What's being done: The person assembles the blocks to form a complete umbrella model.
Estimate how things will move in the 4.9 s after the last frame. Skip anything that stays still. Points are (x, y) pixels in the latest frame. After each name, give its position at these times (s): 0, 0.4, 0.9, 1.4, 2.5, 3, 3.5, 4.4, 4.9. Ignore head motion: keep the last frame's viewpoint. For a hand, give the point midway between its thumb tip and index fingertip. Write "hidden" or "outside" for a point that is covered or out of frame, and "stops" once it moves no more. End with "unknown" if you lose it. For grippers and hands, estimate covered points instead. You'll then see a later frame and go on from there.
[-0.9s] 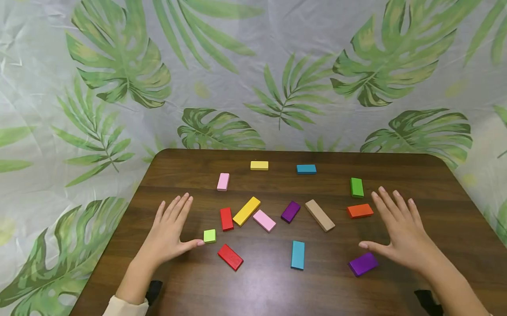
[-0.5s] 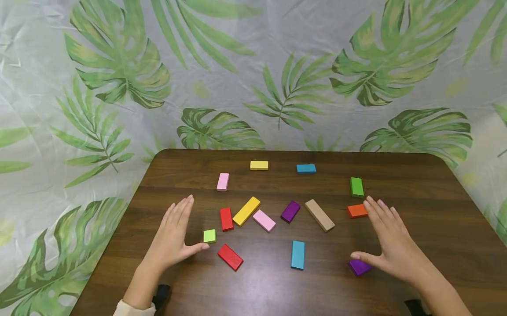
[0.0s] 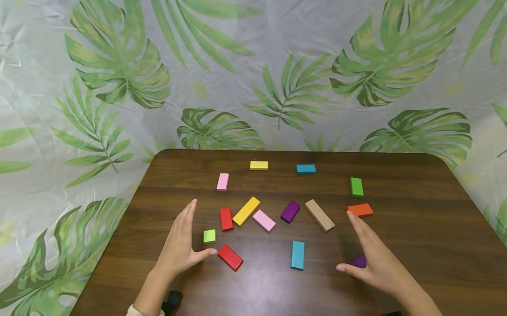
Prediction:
pink block: (264, 220) (264, 220) (264, 220) (264, 220) (264, 220) (264, 220) (264, 220) (267, 219) (276, 224)
left hand: (210, 225) (215, 226) (230, 229) (245, 231) (264, 229) (262, 225) (264, 221) (267, 218) (276, 222)
right hand: (344, 240) (335, 246) (324, 248) (315, 247) (305, 251) (303, 251) stops

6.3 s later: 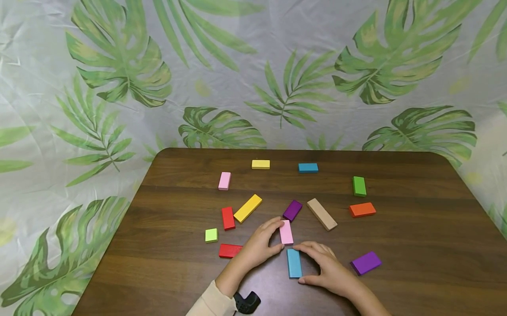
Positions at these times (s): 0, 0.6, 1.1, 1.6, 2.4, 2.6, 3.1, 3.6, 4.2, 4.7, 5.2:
left hand: (287, 232) (288, 231) (290, 233) (292, 234) (292, 235) (292, 235) (292, 238) (292, 242) unknown
right hand: (298, 262) (298, 259) (298, 260) (298, 261) (298, 257) (297, 257) (298, 258) (297, 257) (298, 256) (296, 250) (296, 250)

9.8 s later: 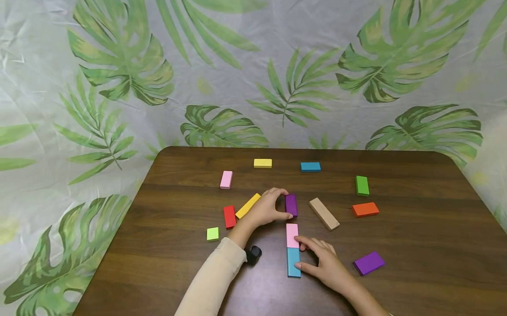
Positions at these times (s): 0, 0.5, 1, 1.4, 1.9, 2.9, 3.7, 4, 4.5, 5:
right hand: (297, 250) (297, 249) (297, 249) (297, 249) (297, 249) (298, 245) (297, 242) stops

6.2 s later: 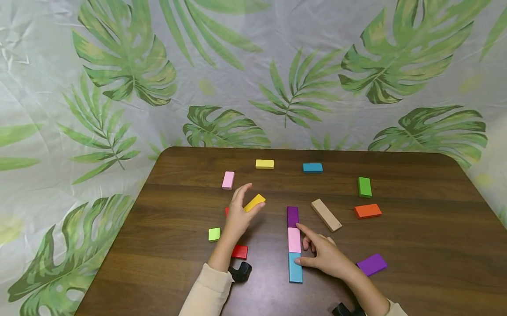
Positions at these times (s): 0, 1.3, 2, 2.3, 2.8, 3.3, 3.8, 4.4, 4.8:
long yellow block: (253, 205) (255, 206) (258, 208) (258, 208) (262, 200) (270, 196) (274, 196) (275, 199) (276, 200)
left hand: (262, 193) (260, 204) (261, 208) (261, 207) (265, 200) (273, 196) (277, 195) stops

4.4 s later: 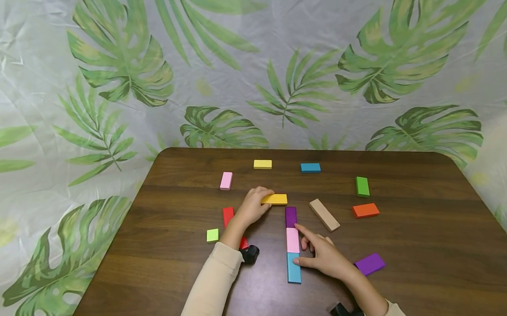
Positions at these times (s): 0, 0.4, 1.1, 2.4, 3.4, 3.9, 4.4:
left hand: (276, 198) (276, 199) (279, 199) (281, 200) (290, 212) (291, 216) unknown

